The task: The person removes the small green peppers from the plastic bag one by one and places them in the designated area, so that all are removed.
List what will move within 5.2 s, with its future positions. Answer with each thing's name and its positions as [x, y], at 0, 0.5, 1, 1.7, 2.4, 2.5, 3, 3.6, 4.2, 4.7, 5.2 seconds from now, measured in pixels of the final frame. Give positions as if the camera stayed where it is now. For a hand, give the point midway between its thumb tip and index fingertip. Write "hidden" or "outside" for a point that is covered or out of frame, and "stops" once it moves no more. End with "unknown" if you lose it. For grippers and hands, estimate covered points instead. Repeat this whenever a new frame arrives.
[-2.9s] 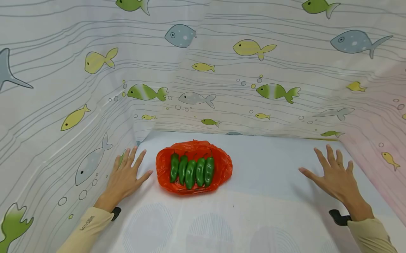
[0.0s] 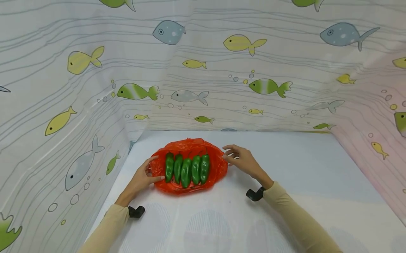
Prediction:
right hand: [219, 154] [206, 159] [202, 160] [200, 160] [198, 161] [197, 161] [197, 160] [196, 160] [196, 162] [198, 163] [202, 159]

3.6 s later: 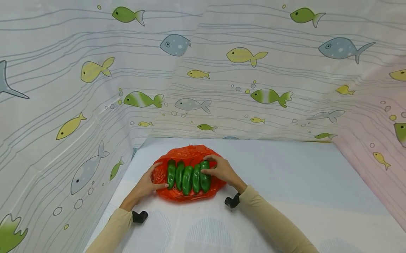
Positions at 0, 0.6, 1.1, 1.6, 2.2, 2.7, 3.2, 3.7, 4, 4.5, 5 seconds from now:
small green pepper: [206, 176] [206, 178] [209, 179] [212, 176] [219, 173] [225, 171] [230, 169] [236, 168] [238, 168] [244, 168] [248, 168]
right hand: [199, 166] [198, 168] [200, 169] [204, 165] [212, 161] [218, 159] [224, 158] [229, 157] [232, 157] [238, 156] [243, 156]

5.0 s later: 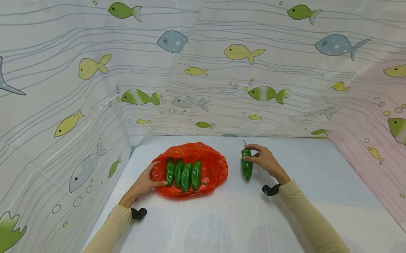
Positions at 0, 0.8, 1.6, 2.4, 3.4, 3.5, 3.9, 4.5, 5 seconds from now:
right hand: [241, 153] [243, 154] [243, 156] [242, 151] [223, 155] [220, 156] [216, 156] [208, 159] [202, 162]

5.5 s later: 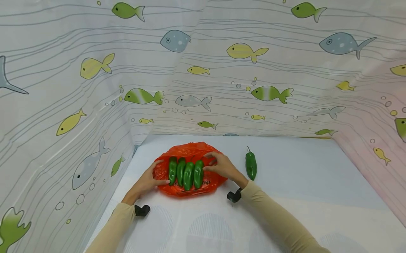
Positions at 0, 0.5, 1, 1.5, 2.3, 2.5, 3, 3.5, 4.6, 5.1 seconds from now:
small green pepper: [198, 174] [198, 174] [198, 174] [198, 174] [199, 175] [199, 175] [199, 174] [199, 176] [211, 171] [218, 170]
right hand: [200, 164] [198, 165] [195, 166] [193, 167] [192, 167] [192, 166] [192, 166] [191, 166] [203, 161] [211, 160]

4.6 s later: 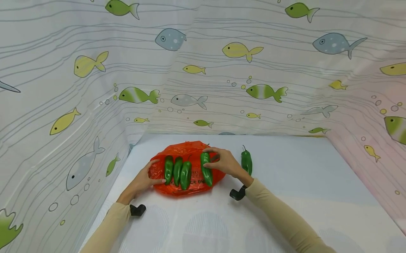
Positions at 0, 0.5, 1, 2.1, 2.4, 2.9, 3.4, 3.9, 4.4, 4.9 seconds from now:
small green pepper: [207, 169] [214, 169] [221, 166] [235, 161] [238, 161] [243, 161] [248, 162] [254, 163] [257, 163] [258, 165]
right hand: [199, 160] [207, 159] [215, 156] [229, 151] [233, 151] [238, 150] [244, 152] [250, 152] [254, 153] [254, 155]

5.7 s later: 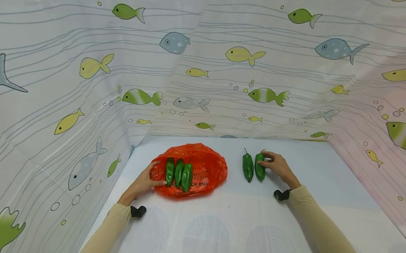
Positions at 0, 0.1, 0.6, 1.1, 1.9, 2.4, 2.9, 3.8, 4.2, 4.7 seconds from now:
right hand: [257, 158] [257, 158] [260, 154] [253, 153] [236, 153] [226, 152] [215, 153] [194, 163] [187, 166] [183, 170]

